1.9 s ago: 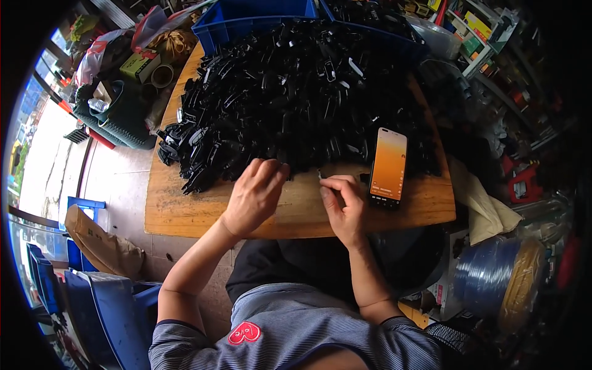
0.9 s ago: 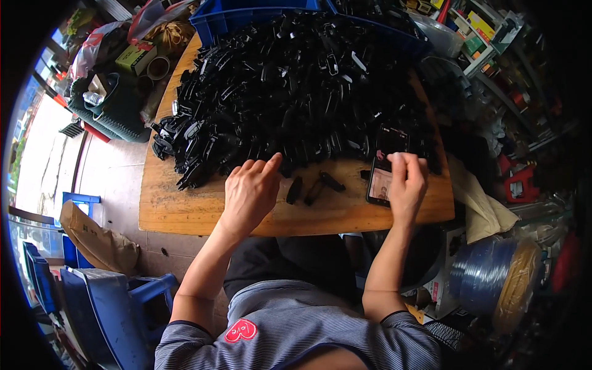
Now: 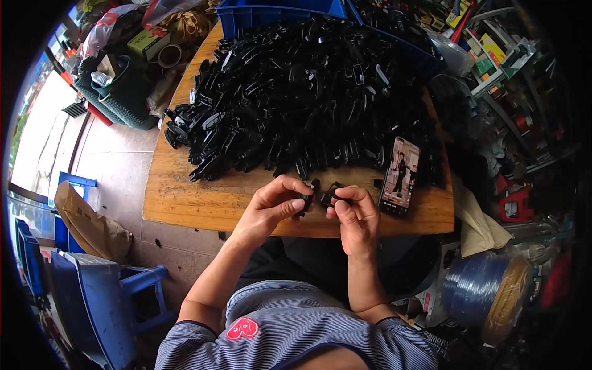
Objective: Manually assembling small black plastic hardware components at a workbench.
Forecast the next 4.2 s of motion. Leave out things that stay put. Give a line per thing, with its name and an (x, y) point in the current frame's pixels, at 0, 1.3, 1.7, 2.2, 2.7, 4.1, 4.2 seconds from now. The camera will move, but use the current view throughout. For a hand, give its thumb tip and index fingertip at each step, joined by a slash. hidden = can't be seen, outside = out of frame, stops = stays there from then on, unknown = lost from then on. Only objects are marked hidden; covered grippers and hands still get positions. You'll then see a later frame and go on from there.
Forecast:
black oval plastic cover: (314, 187) (314, 187) (314, 187) (314, 187) (326, 199) hidden hidden
black plastic buckle frame: (327, 195) (327, 195) (327, 195) (333, 210) (349, 204) hidden hidden
black plastic buckle frame: (337, 195) (324, 221) (324, 230) (283, 195) hidden hidden hidden
black oval plastic cover: (304, 203) (313, 219) (320, 230) (281, 193) hidden hidden hidden
left hand: (303, 203)/(305, 188) (315, 231)/(315, 209) (322, 246)/(323, 225) (288, 201)/(298, 184) (323, 211)/(335, 193) (276, 180)/(275, 166) (275, 182)/(275, 167)
right hand: (338, 203)/(338, 192) (336, 220)/(340, 219) (327, 235)/(325, 219) (324, 215)/(331, 200) (354, 212)/(356, 202) (334, 184)/(338, 176) (335, 190)/(339, 181)

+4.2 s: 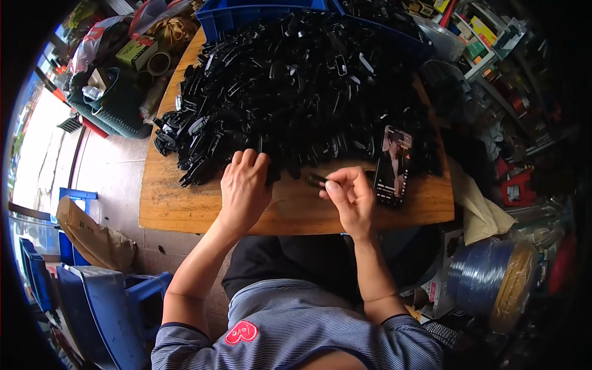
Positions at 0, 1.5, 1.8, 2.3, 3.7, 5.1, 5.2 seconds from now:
glossy black plastic cover: hidden hidden hidden (320, 180) (321, 178) (296, 226) (296, 223)
left hand: (267, 181)/(265, 165) (256, 132)/(263, 128) outside (286, 130)/(290, 122) (310, 209)/(312, 194) (291, 234)/(292, 217) (295, 233)/(296, 216)
right hand: (327, 185)/(330, 176) (339, 154)/(336, 141) (322, 160)/(324, 154) (307, 188)/(318, 178) (325, 187)/(329, 173) (310, 227)/(304, 217) (312, 226)/(303, 213)

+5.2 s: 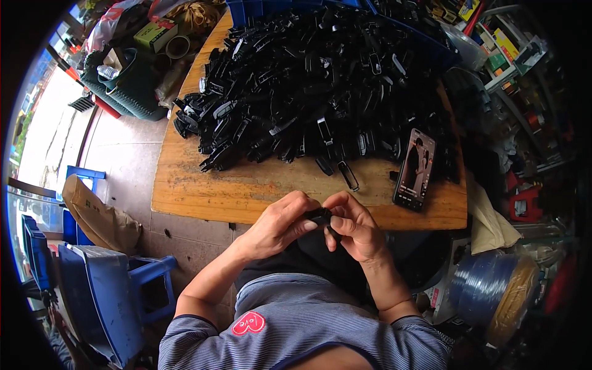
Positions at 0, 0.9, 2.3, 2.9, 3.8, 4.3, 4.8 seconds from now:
glossy black plastic cover: (318, 216) (332, 205) hidden hidden hidden hidden hidden
black rectangular plastic frame: (348, 175) (348, 175) (323, 179) (334, 194) hidden hidden hidden
black oval plastic cover: hidden (353, 212) (368, 189) (352, 194) hidden hidden hidden
left hand: (316, 226)/(318, 210) (330, 217)/(328, 198) (330, 183)/(321, 169) (331, 206)/(334, 184) (294, 173)/(290, 152) (285, 130)/(282, 118) (273, 132)/(270, 122)
right hand: (334, 220)/(326, 207) (355, 205)/(349, 188) (376, 191)/(371, 168) (357, 200)/(357, 182) (366, 149)/(374, 131) (364, 139)/(367, 126) (341, 135)/(343, 128)

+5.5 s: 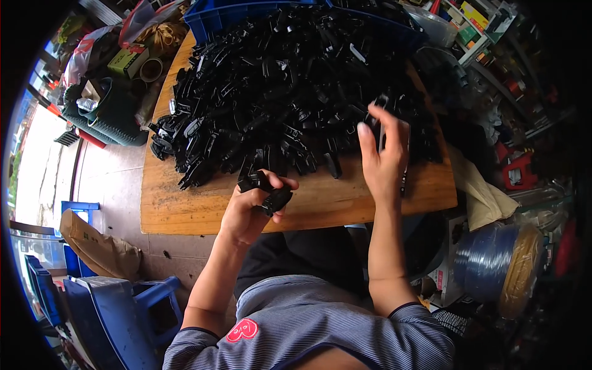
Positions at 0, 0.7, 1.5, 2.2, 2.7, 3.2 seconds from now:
handful of black plastic clips: (266, 191) (260, 186) (291, 199) (285, 220) (290, 214) outside
left hand: (264, 201)/(277, 184) (271, 197)/(275, 175) (307, 210)/(301, 192) (298, 233)/(293, 211) (309, 229)/(299, 206) outside
right hand: (365, 125)/(375, 107) (314, 141)/(316, 120) (327, 184)/(313, 175) (315, 214)/(307, 208) (307, 215)/(307, 194) (319, 166)/(322, 155)

